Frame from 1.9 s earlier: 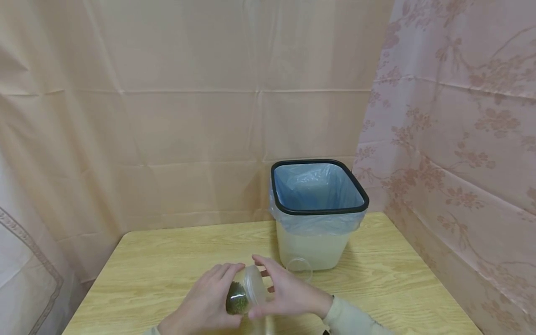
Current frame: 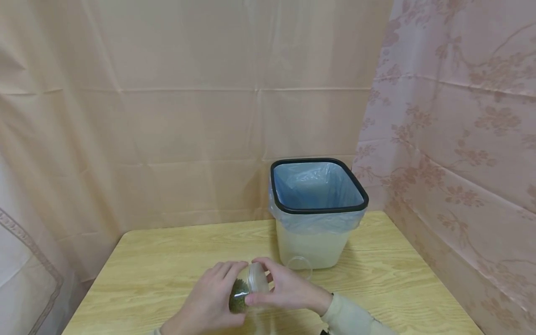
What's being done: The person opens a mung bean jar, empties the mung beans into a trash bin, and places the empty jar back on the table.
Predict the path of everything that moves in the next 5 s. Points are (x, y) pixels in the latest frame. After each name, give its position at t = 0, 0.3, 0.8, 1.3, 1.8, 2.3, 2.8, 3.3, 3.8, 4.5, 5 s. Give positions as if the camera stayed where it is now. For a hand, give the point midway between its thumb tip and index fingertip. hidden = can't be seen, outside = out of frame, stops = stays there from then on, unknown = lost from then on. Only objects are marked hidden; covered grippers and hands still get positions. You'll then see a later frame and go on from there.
clear plastic mung bean jar: (240, 292) (239, 293) (240, 296) (239, 292) (239, 295) (240, 298) (238, 302) (236, 308) (236, 305) (235, 301) (234, 298)
translucent round jar lid: (259, 283) (259, 284) (260, 288) (257, 287) (258, 289) (260, 292) (259, 295) (257, 299) (257, 298) stops
left hand: (247, 288) (247, 289) (247, 292) (245, 290) (246, 293) (247, 296) (248, 298) (247, 304) (245, 300) (244, 298) (243, 295)
right hand: (250, 278) (251, 280) (251, 285) (254, 272) (254, 281) (254, 285) (254, 294) (254, 299) (255, 295) stops

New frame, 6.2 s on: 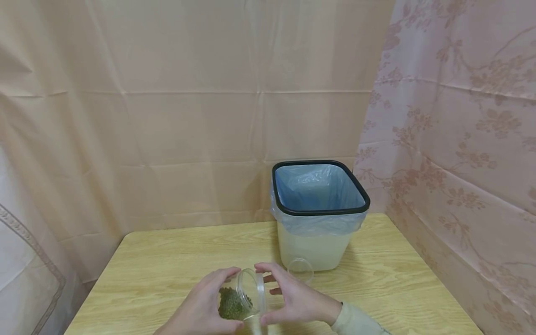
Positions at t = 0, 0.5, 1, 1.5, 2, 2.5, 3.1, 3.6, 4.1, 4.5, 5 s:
translucent round jar lid: (260, 296) (263, 296) (264, 298) (263, 299) (262, 305) (262, 311) (261, 314) (260, 316) stops
right hand: (258, 289) (259, 289) (259, 290) (258, 290) (257, 298) (256, 306) (260, 311) (258, 316) (258, 319) stops

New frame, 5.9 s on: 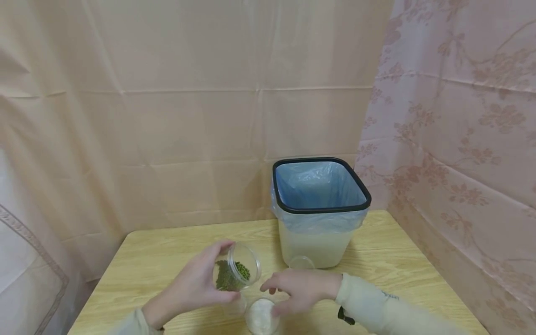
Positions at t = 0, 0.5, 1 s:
clear plastic mung bean jar: (235, 269) (245, 244) (254, 209)
left hand: (237, 268) (246, 243) (255, 211)
right hand: (268, 301) (281, 262) (298, 226)

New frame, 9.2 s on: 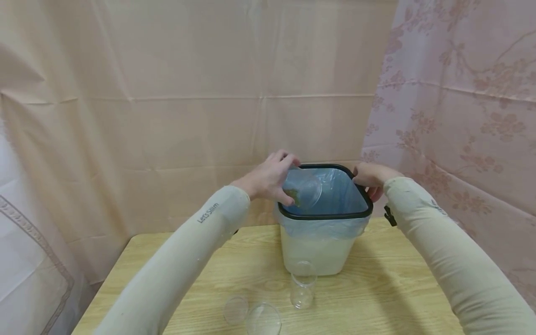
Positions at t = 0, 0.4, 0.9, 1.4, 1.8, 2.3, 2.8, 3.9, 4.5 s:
left hand: (299, 183) (301, 182) (304, 185) (306, 184) (306, 184) (298, 169) (298, 179) (305, 178) (302, 173)

